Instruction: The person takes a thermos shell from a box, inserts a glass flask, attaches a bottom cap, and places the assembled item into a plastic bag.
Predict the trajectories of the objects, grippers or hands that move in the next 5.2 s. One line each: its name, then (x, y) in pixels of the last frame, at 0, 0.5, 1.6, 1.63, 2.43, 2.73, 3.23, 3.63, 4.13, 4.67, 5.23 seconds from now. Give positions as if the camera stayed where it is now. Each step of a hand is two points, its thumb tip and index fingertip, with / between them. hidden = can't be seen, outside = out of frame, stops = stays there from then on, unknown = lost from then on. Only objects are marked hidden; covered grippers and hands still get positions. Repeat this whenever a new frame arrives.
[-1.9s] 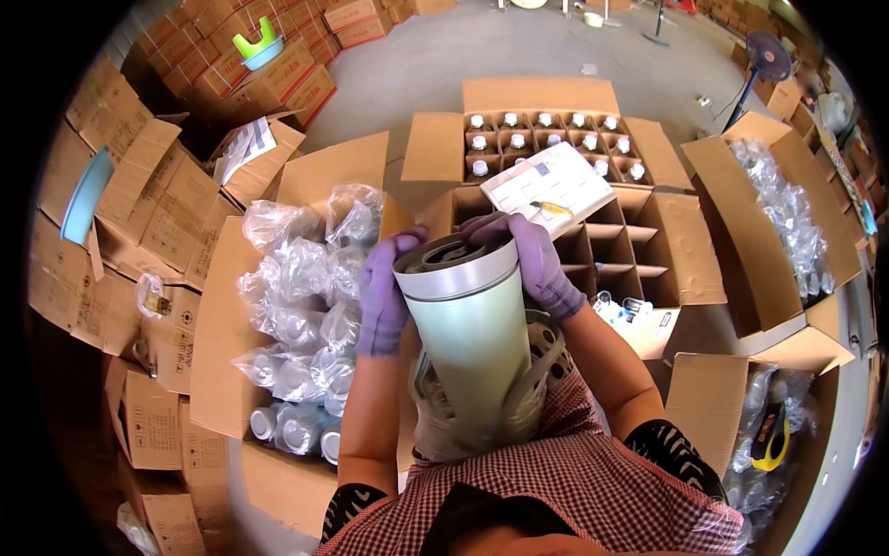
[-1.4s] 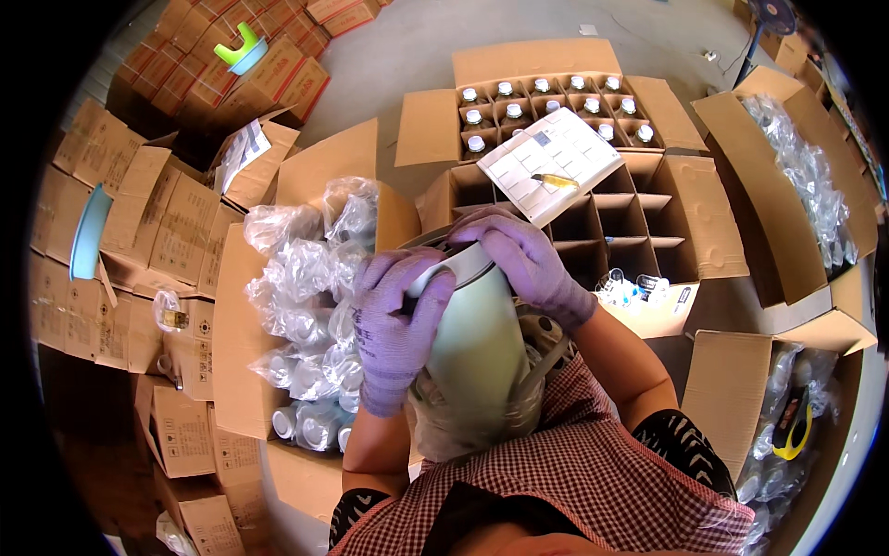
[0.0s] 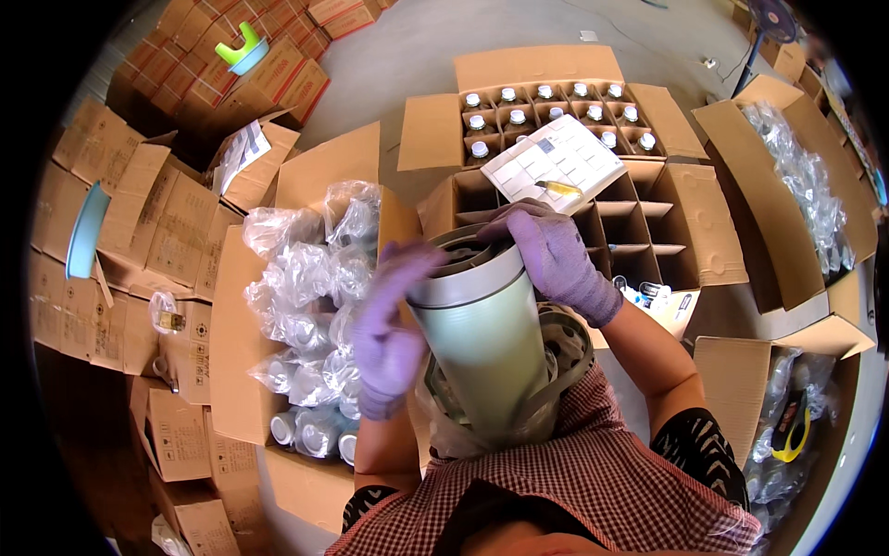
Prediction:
mint green thermos: (486, 354) (486, 352) (513, 353) (520, 355) (602, 330) (617, 328) (605, 344) (607, 340) (612, 329) (607, 316) (609, 316)
grey bottom cap: (463, 261) (473, 254) (487, 234) (508, 230) hidden hidden hidden hidden hidden hidden hidden
grey cup lid: hidden hidden hidden hidden (533, 348) (545, 343) (519, 371) (453, 392) (513, 418) (511, 411) (509, 403)
clear plastic bag: (486, 431) (486, 431) (498, 440) (494, 444) (484, 415) (452, 431) stops
left hand: (393, 291)/(418, 267) (395, 256)/(415, 232) (465, 386)/(461, 363) (472, 381)/(463, 354) (448, 483)/(450, 477) (390, 438)/(387, 406) (436, 450)/(412, 396) (425, 385)/(436, 358) (514, 434)/(501, 385) (547, 379)/(497, 309) (559, 368)/(515, 321)
right hand: (500, 241)/(497, 236) (508, 173)/(469, 203) (487, 288)/(454, 235) (510, 284)/(479, 230) (671, 286)/(653, 292) (675, 286)/(656, 292) (684, 288)/(673, 289) (686, 290)/(668, 291) (672, 289)/(651, 289) (654, 283)/(630, 289) (643, 276)/(618, 285)

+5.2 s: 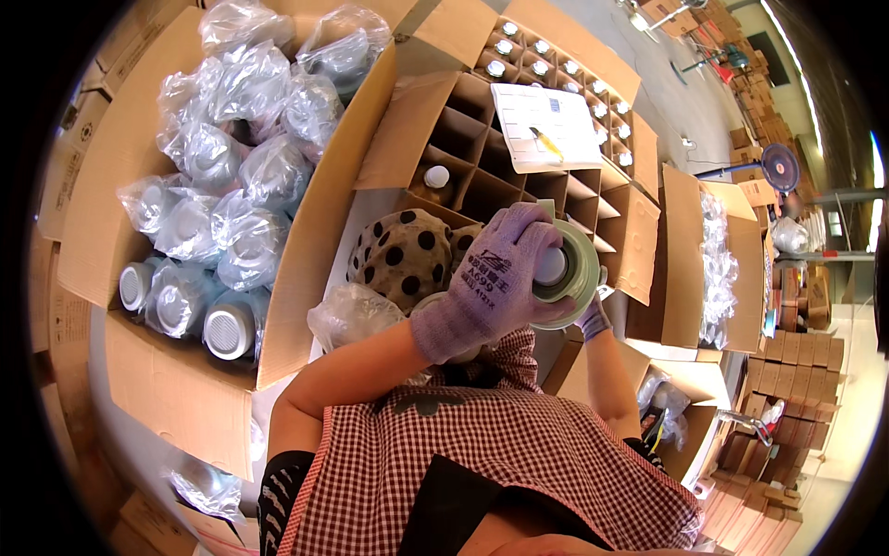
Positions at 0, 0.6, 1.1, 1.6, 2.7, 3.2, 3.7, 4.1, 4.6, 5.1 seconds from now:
mint green thermos: (567, 272) (645, 293) (629, 342) (619, 321) (375, 170) (369, 180) (476, 203) (493, 270) (445, 275) (507, 235)
grey bottom cap: hidden hidden hidden hidden (663, 51) (539, 175) (544, 166) stops
left hand: (565, 297)/(560, 234) (649, 339)/(721, 285) (642, 408)/(717, 362) (638, 387)/(707, 343) (371, 245)/(344, 197) (346, 246)/(334, 211) (294, 201)/(317, 170) (462, 324)/(421, 167) (405, 324)/(318, 148) (308, 191)/(327, 139)
right hand: (579, 256)/(552, 251) (656, 267)/(635, 240) (630, 283)/(612, 256) (609, 278)/(589, 253) (640, 115)/(687, 56) (513, 197)/(517, 180) (580, 203)/(571, 183) unknown

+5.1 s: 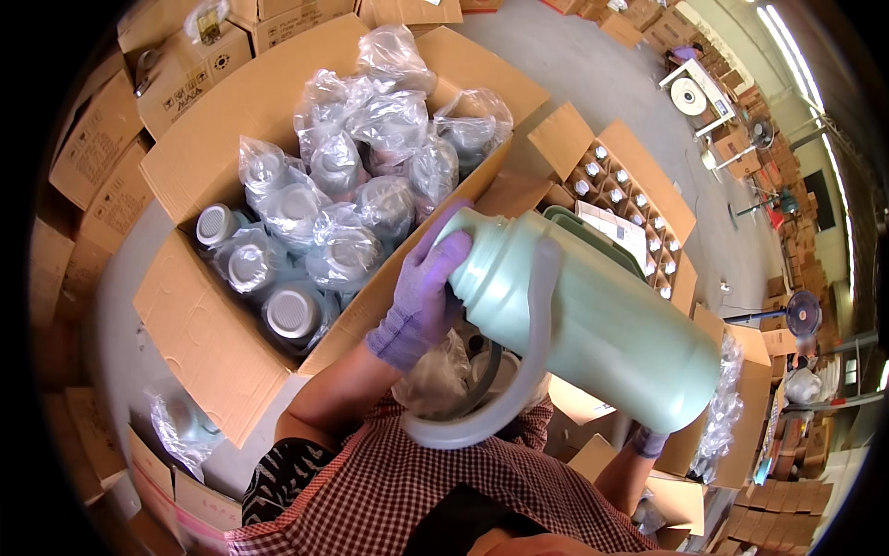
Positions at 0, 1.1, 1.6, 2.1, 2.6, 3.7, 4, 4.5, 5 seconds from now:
mint green thermos: (576, 317) (584, 320) (524, 320) (552, 354) (557, 360) (396, 232) (436, 266) (480, 281) (497, 288)
grey bottom cap: (599, 283) (599, 283) (599, 283) (599, 283) (599, 283) (599, 293) (582, 288) (606, 263) (604, 281)
left hand: (461, 236)/(472, 204) (531, 374)/(563, 230) (516, 363)/(503, 248) (528, 398)/(545, 281) (520, 389)/(553, 293) (397, 262)/(416, 260) (382, 265)/(402, 263) (427, 294)/(432, 270) (405, 280)/(414, 275)

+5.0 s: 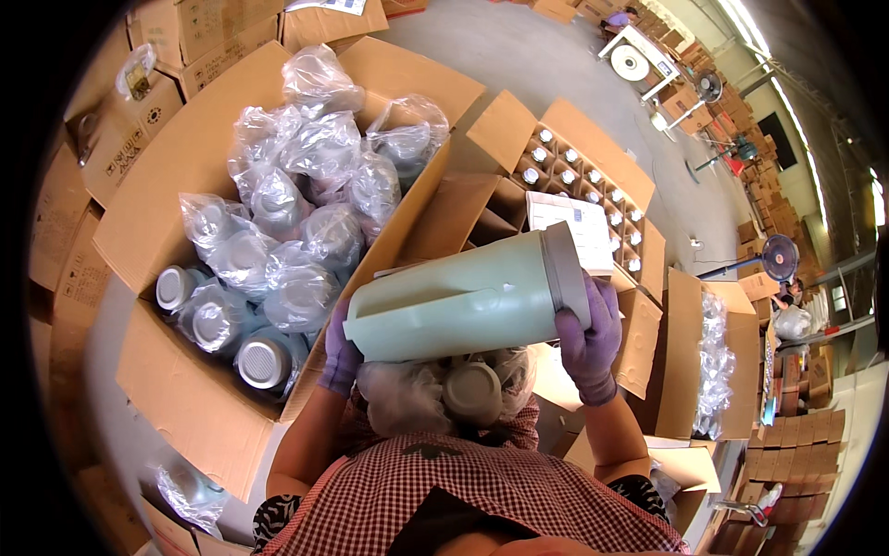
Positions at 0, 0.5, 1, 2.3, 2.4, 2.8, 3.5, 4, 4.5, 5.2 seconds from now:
mint green thermos: (456, 302) (464, 297) (475, 291) (526, 269) (526, 265) (540, 273) (499, 315) (537, 345) (500, 362) (490, 413)
grey bottom cap: (565, 275) (578, 276) (588, 272) (652, 210) (641, 198) (644, 206) (658, 270) (648, 292) (568, 276) (610, 429)
left hand: (365, 307)/(373, 300) (349, 298)/(357, 285) (344, 291)/(360, 281) (399, 312)/(401, 293) (398, 316)/(404, 298) (478, 297)/(469, 248) (418, 276)/(429, 275) (460, 358)/(453, 322) (521, 464)/(534, 395) (414, 455)/(447, 390)
right hand: (562, 312)/(574, 271) (591, 310)/(589, 271) (592, 305)/(592, 269) (640, 184)/(625, 177) (631, 166)/(617, 172) (599, 158)/(595, 174) (603, 243)/(557, 169) (618, 280)/(587, 225) (525, 237)/(511, 242) (609, 421)/(563, 299)

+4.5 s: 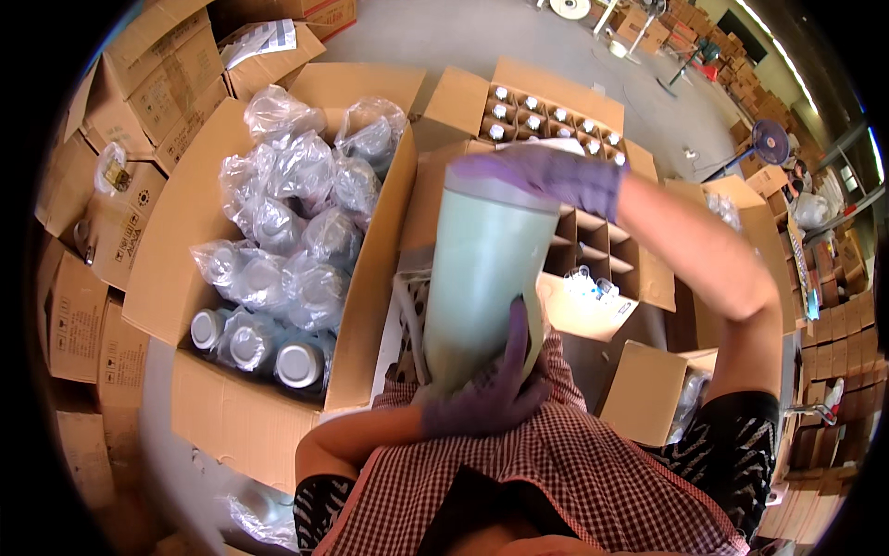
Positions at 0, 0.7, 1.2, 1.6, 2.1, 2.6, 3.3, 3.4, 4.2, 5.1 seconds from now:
mint green thermos: (483, 285) (477, 326) (488, 291) (490, 316) (470, 289) (369, 293) (420, 256) (418, 253) (489, 275) (510, 246)
grey bottom cap: (503, 183) (531, 254) (536, 204) (533, 245) (498, 189) (326, 192) (358, 179) (359, 176) (507, 176) (497, 185)
grey cup lid: hidden hidden hidden hidden hidden (480, 342) (507, 336) (498, 336) hidden hidden
clear plastic bag: (436, 361) (436, 361) (436, 361) (436, 361) (436, 361) (436, 361) (480, 311) (478, 308) (472, 362) hidden
left hand: (540, 382)/(525, 306) (434, 397)/(450, 329) (489, 394)/(478, 312) (462, 397)/(459, 327) (427, 351)/(416, 296) (338, 341)/(341, 327) (372, 266)/(363, 290) (374, 265)/(365, 290) (422, 273)/(426, 246) (480, 199)/(492, 179)
right hand: (466, 170)/(462, 182) (562, 284)/(487, 195) (540, 163)/(516, 160) (541, 247)/(489, 198) (525, 136)/(490, 151) (486, 365)/(478, 328) (493, 368)/(532, 340) (496, 372)/(523, 345) (491, 221)/(522, 157) (521, 179)/(502, 175)

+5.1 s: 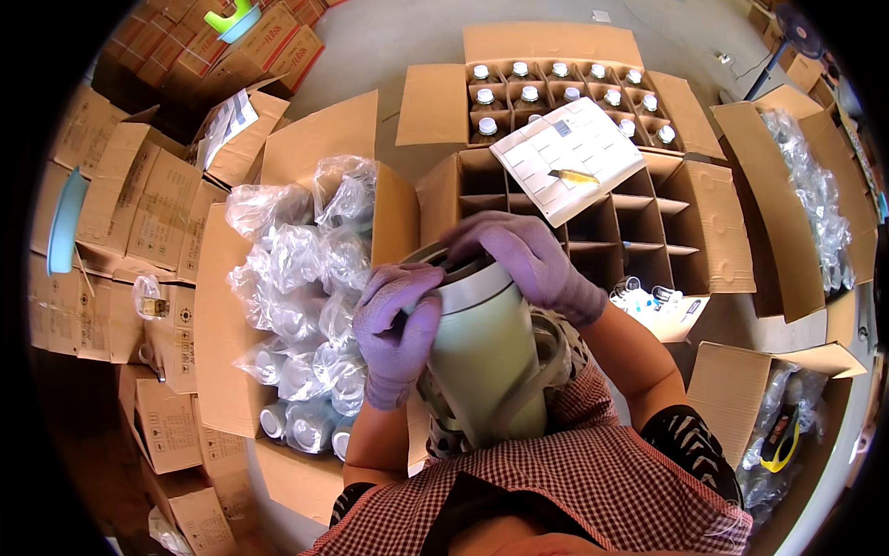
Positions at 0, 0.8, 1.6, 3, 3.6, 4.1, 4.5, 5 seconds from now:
mint green thermos: (486, 359) (508, 345) (487, 336) (490, 338) (483, 335) (496, 341) (489, 336) (471, 334)
grey bottom cap: (456, 274) (477, 251) (479, 262) (481, 266) (474, 256) (481, 259) (477, 256) (466, 248)
left hand: (440, 299)/(441, 276) (493, 299)/(474, 282) (412, 253)/(447, 251) (426, 217)/(438, 257) (438, 214)/(455, 221) (419, 262)/(441, 244) (405, 234)/(454, 244) (402, 277)/(434, 251)
right hand: (486, 252)/(464, 249) (505, 199)/(506, 232) (523, 248)/(506, 252) (527, 196)/(517, 240) (502, 288)/(498, 258) (521, 219)/(515, 235) (530, 248)/(532, 253) (500, 296)/(484, 247)

